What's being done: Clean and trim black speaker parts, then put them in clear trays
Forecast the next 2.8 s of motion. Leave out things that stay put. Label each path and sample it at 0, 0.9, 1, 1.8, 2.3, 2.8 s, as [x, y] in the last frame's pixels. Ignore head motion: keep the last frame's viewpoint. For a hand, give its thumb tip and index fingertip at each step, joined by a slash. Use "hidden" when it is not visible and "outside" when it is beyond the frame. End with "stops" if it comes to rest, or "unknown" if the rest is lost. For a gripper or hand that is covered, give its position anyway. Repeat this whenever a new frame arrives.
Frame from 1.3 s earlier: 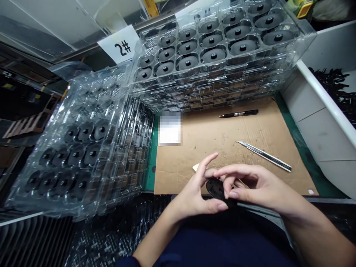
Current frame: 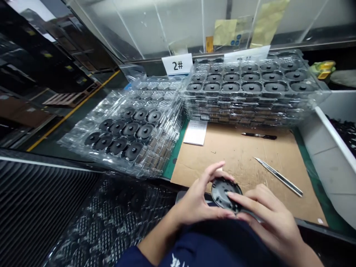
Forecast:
black round speaker part: [226, 194] [100, 112] [100, 111] [117, 111] stops
left hand: [238, 223]/[225, 165] [100, 109]/[99, 113] [99, 108]/[94, 110] [110, 136]/[111, 128] [182, 160]/[189, 148] [200, 149]/[196, 138]
right hand: [243, 216]/[234, 199] [230, 154]/[226, 152] [229, 154]/[225, 153] [228, 156]/[222, 156] [229, 152]/[222, 153] [226, 151]/[225, 152]

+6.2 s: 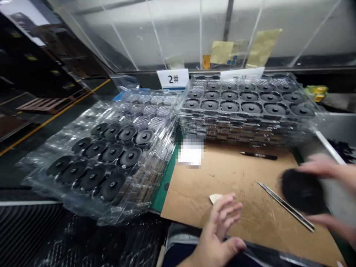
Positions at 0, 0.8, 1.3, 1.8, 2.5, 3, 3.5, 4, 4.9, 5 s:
black round speaker part: hidden [205, 214] [202, 199] [204, 198] [215, 209] [222, 217] [218, 213] [215, 205] [214, 203] [213, 210]
cream wedge-shaped sponge: [215, 199] [215, 199] [215, 199] [226, 203] [214, 197] [213, 203] [223, 209] [229, 213] [223, 204] [212, 192]
left hand: [244, 256]/[231, 202] [198, 228]/[202, 194] [197, 206]/[195, 186] [199, 199]/[198, 184] [218, 206]/[214, 188] [224, 214]/[223, 199] [221, 211]/[223, 198] [206, 207]/[212, 188] [208, 211]/[208, 188] [206, 208]/[211, 193]

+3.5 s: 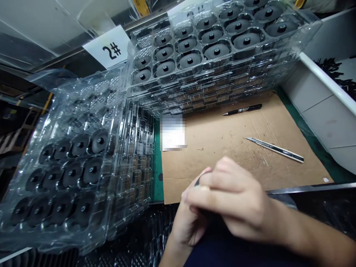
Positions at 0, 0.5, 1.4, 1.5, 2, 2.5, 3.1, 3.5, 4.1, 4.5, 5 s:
black round speaker part: [202, 194] [199, 186] [196, 186] [197, 193] [198, 197] [201, 192] [189, 189] [189, 190] [196, 187] [194, 184] [187, 181]
cream wedge-shaped sponge: [211, 183] [221, 179] [204, 184] [187, 178] [226, 187] [193, 176] [223, 182] [221, 187] [184, 182] [222, 182] [178, 185]
left hand: [203, 194]/[208, 173] [185, 198]/[195, 167] [188, 201]/[189, 170] [186, 197]/[194, 174] [179, 211]/[196, 175] [189, 209]/[191, 171] [186, 213]/[179, 174] [184, 213]/[181, 172] [193, 203]/[187, 170] [193, 204]/[187, 167] [193, 201]/[177, 171]
right hand: [211, 189]/[191, 190] [224, 174]/[216, 172] [214, 188]/[199, 184] [209, 188]/[193, 185] [224, 182]/[218, 178] [218, 187]/[203, 176] [225, 182]/[217, 176] [225, 185]/[217, 179] [214, 192]/[195, 187] [224, 181]/[215, 173] [201, 189]/[186, 181]

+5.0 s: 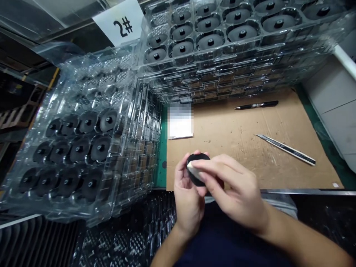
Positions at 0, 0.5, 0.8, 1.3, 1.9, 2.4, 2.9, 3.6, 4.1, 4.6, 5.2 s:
black round speaker part: [199, 168] [209, 174] [204, 179] [218, 190] [220, 179] [219, 179] [218, 178] [216, 166] [214, 174] [213, 178] [217, 181]
cream wedge-shaped sponge: [195, 170] [236, 170] [194, 170] [210, 171] [244, 179] [232, 170] [216, 159] [210, 177] [226, 182] [201, 184] [225, 166]
left hand: [205, 188]/[188, 158] [206, 199]/[200, 158] [200, 189]/[198, 160] [209, 183]/[220, 168] [200, 183]/[219, 161] unknown
right hand: [216, 177]/[201, 167] [234, 175]/[225, 160] [208, 183]/[192, 176] [223, 183]/[207, 179] [246, 174]/[238, 171] [229, 172]/[211, 170] [234, 159]/[215, 161] [225, 182]/[208, 176] [235, 185]/[221, 180] [222, 185]/[202, 183] [234, 168]/[227, 165]

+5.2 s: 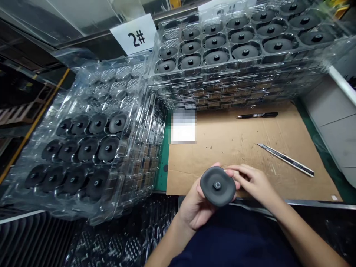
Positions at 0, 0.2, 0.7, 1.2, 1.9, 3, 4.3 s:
black round speaker part: [217, 186] [222, 185] [222, 186] [220, 182] [221, 181] [213, 184] [193, 113]
cream wedge-shaped sponge: [226, 172] [232, 168] [222, 158] [242, 167] [233, 181] [222, 161] [222, 161]
left hand: [204, 188]/[217, 167] [215, 185]/[224, 168] [213, 188]/[224, 170] [213, 185]/[220, 163] [218, 189]/[216, 163] [199, 182]/[208, 162] [184, 116]/[190, 111]
right hand: [234, 175]/[228, 172] [244, 175]/[232, 166] [233, 165]/[221, 162] [241, 168]/[234, 162] [240, 188]/[227, 181] [229, 173]/[221, 168] [206, 142]/[204, 144]

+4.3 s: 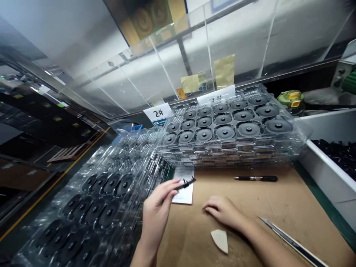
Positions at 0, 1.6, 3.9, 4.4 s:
black round speaker part: [185, 184] [177, 119] stops

